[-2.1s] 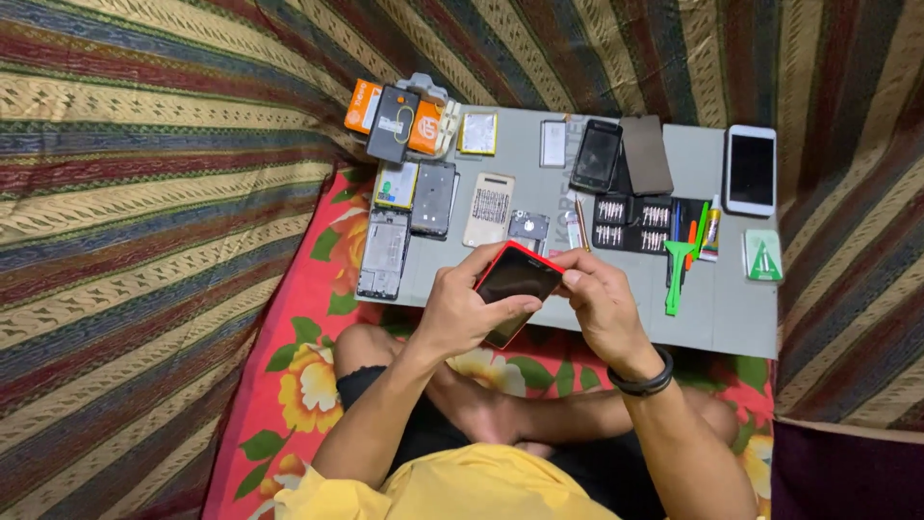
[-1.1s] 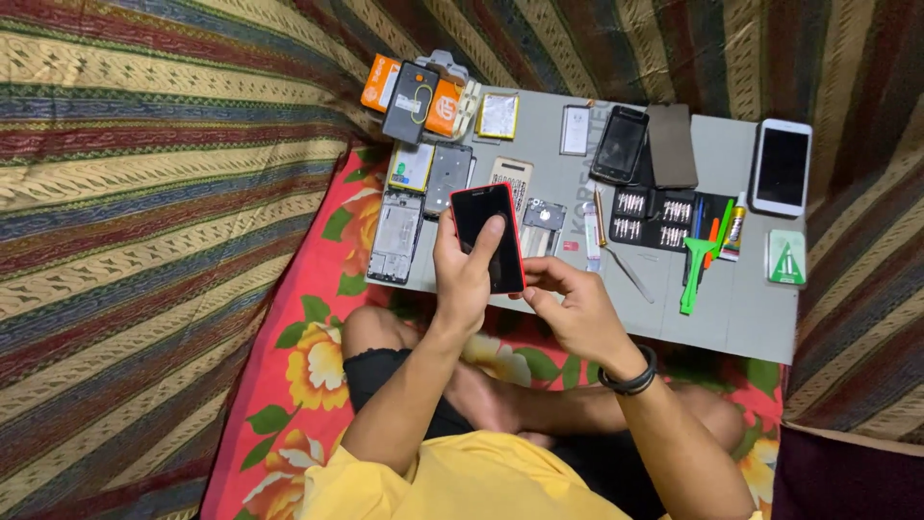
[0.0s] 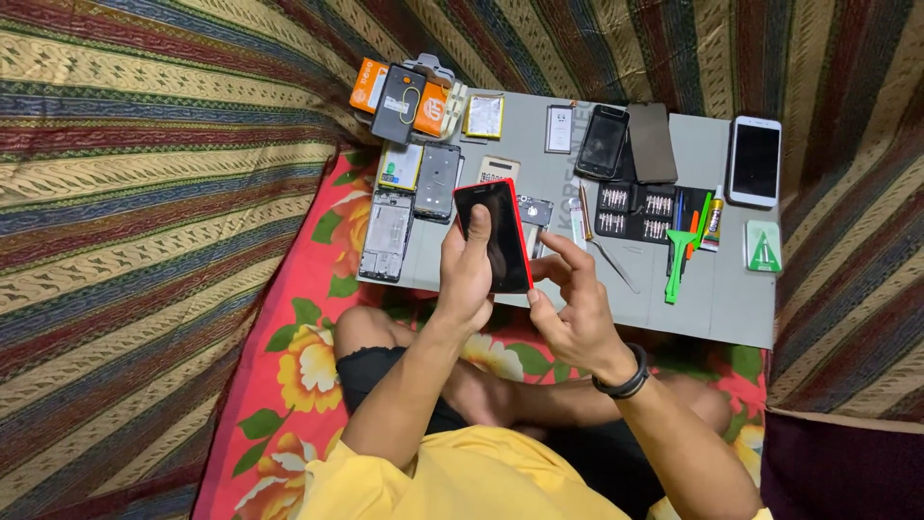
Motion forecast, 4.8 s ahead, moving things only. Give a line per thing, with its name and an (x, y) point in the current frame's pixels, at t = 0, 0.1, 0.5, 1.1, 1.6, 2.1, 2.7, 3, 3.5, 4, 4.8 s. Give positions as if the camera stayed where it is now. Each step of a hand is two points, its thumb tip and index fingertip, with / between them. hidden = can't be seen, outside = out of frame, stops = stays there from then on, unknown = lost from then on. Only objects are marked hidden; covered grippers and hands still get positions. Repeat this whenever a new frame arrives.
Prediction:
red-edged smartphone: (494, 237) (495, 236) (491, 238) (516, 378) (528, 339) (499, 378) (505, 366) (496, 367) (481, 367) (475, 368) (535, 331)
left hand: (475, 211)/(493, 214) (476, 211)/(495, 215) (478, 209)/(494, 212) (512, 351)/(510, 339) (503, 342)/(508, 333) (468, 346)/(480, 353) (474, 333)/(482, 341) (461, 336)/(469, 335) (456, 332)/(469, 330) (454, 328)/(468, 326) (498, 324)/(505, 318)
right hand: (537, 291)/(547, 230) (538, 292)/(552, 233) (532, 293)/(539, 245) (541, 343)/(537, 352) (574, 335)/(563, 334) (535, 371)/(535, 392) (542, 357)/(542, 379) (533, 361)/(523, 374) (516, 381)/(496, 374) (503, 398)/(491, 369) (580, 327)/(571, 309)

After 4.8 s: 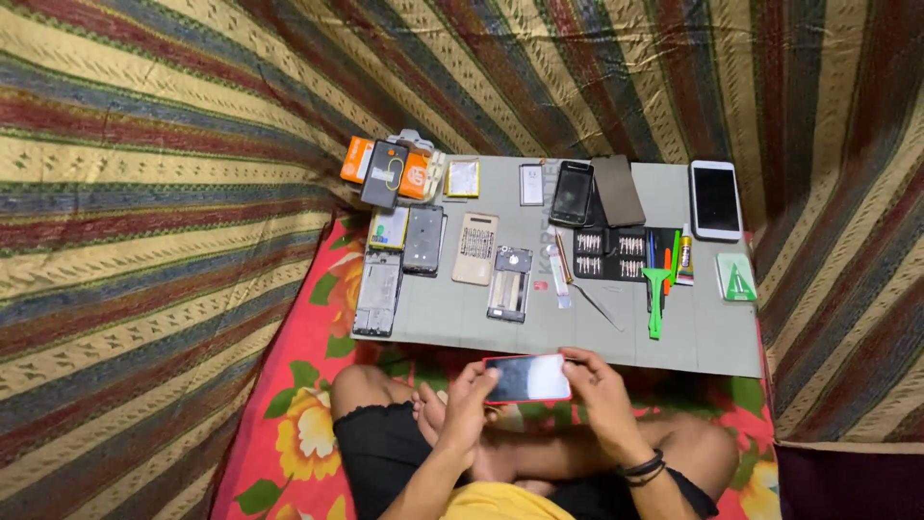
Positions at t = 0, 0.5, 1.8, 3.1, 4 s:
red-edged smartphone: (525, 378) (536, 336) (629, 203) stops
left hand: (489, 374)/(496, 368) (511, 370)/(512, 358) (491, 304)/(488, 301) stops
right hand: (568, 372)/(559, 355) (545, 356)/(536, 350) (639, 216)/(652, 212) (588, 310)/(589, 303) (650, 324)/(656, 316)

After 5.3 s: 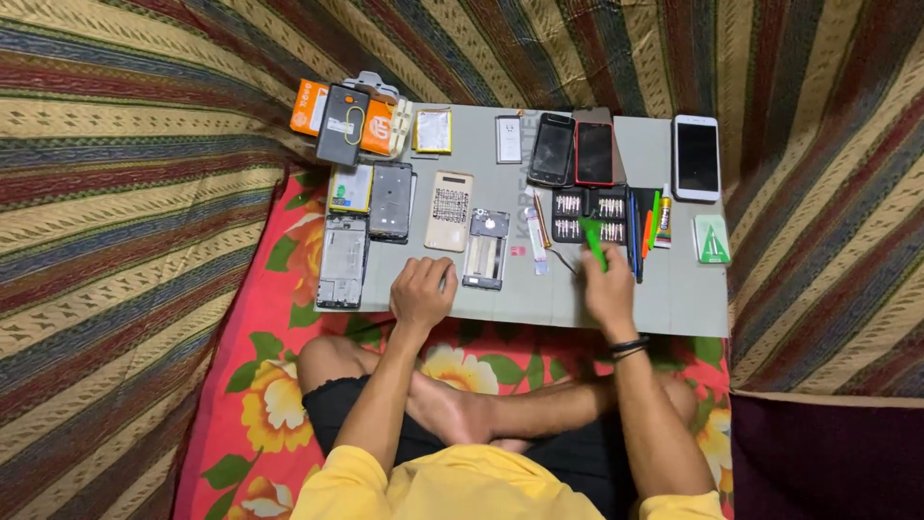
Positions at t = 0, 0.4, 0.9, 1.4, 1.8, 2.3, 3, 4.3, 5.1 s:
green plastic scraper: (596, 247) (550, 281) (542, 278) (539, 280) (584, 258) (586, 202) (555, 232) (515, 305) (492, 319)
gold phone back cover with black pattern: (449, 211) (449, 211) (449, 211) (440, 196) (476, 195) (496, 246) (473, 247) (435, 268) (424, 266)
left hand: (452, 267)/(450, 265) (452, 268)/(450, 264) (442, 255)/(444, 249) (439, 234)/(439, 234) (451, 248)/(455, 250) (450, 300)/(459, 301) (467, 309)/(404, 249) (355, 241)/(394, 185) (338, 254)/(368, 189)
right hand: (587, 257)/(585, 252) (547, 277)/(545, 273) (544, 278)/(542, 274) (542, 284)/(538, 280) (565, 258)/(562, 257) (560, 200)/(548, 204) (546, 227)/(540, 238) (530, 317)/(525, 294) (506, 332)/(499, 314)

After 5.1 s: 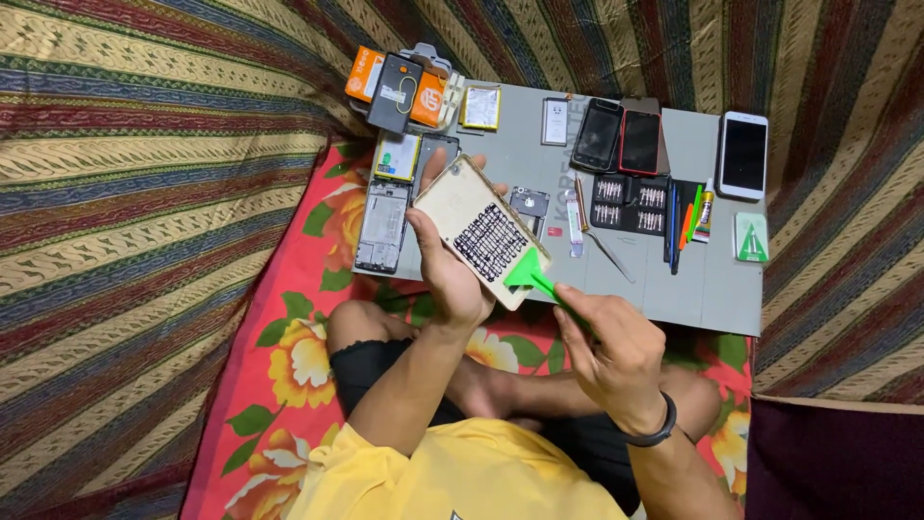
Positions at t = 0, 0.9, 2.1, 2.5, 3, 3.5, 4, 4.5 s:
green plastic scraper: (552, 290) (567, 298) (549, 263) (546, 262) (547, 273) (549, 267) (545, 276) (544, 277)
gold phone back cover with black pattern: (482, 234) (484, 240) (517, 267) (524, 270) (524, 271) (528, 275) (523, 269) (522, 270)
left hand: (403, 213)/(434, 153) (418, 216)/(451, 164) (470, 233)/(513, 188) (481, 236)/(525, 195) (481, 233)/(526, 196) (487, 240)/(534, 198) (479, 226)/(524, 188) (482, 227)/(524, 192)
right hand: (561, 307)/(556, 287) (576, 311)/(572, 290) (565, 286)/(561, 264) (557, 286)/(553, 259) (558, 299)/(551, 271) (558, 296)/(553, 265) (553, 304)/(549, 274) (551, 302)/(547, 273)

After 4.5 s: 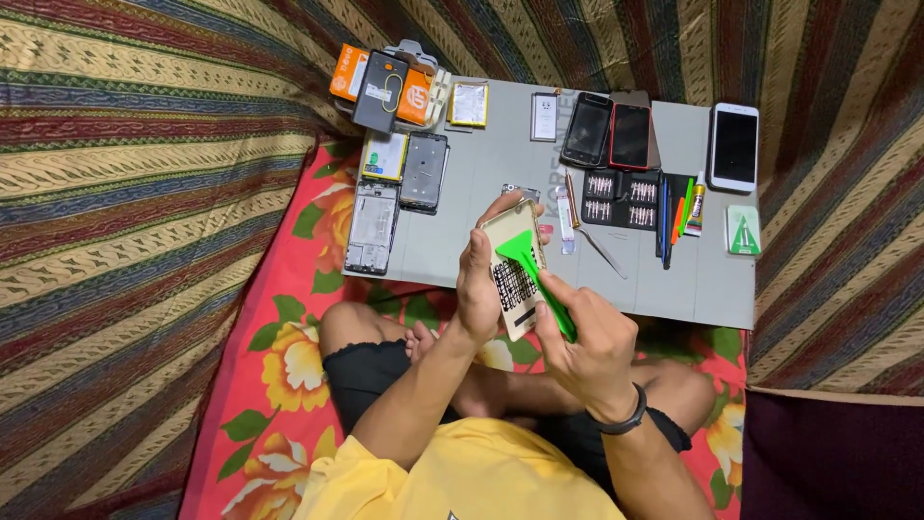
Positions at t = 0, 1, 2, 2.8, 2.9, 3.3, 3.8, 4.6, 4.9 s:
left hand: (472, 228)/(514, 191) (481, 245)/(523, 207) (466, 238)/(507, 197) (462, 235)/(504, 197) (463, 236)/(503, 198) (463, 240)/(507, 200) stops

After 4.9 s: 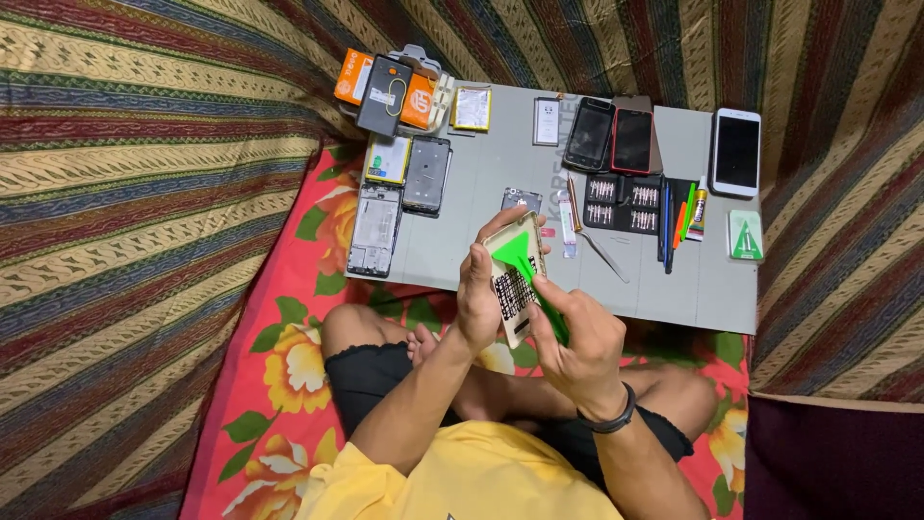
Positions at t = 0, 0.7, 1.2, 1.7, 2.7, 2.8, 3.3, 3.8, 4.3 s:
green plastic scraper: (530, 277) (524, 280) (518, 279) (657, 253) (695, 242) stops
gold phone back cover with black pattern: (514, 279) (512, 281) (498, 281) (451, 259) (453, 271) stops
left hand: (468, 244)/(517, 206) (471, 241)/(518, 207) (454, 243)/(493, 209) (410, 216)/(443, 207) (427, 223)/(457, 220) stops
right hand: (533, 304)/(533, 276) (530, 306)/(529, 280) (526, 300)/(522, 277) (657, 270)/(662, 247) (611, 252)/(621, 246) (608, 254)/(617, 250) (611, 254)/(616, 252) (614, 251)/(618, 248) (602, 269)/(607, 256)

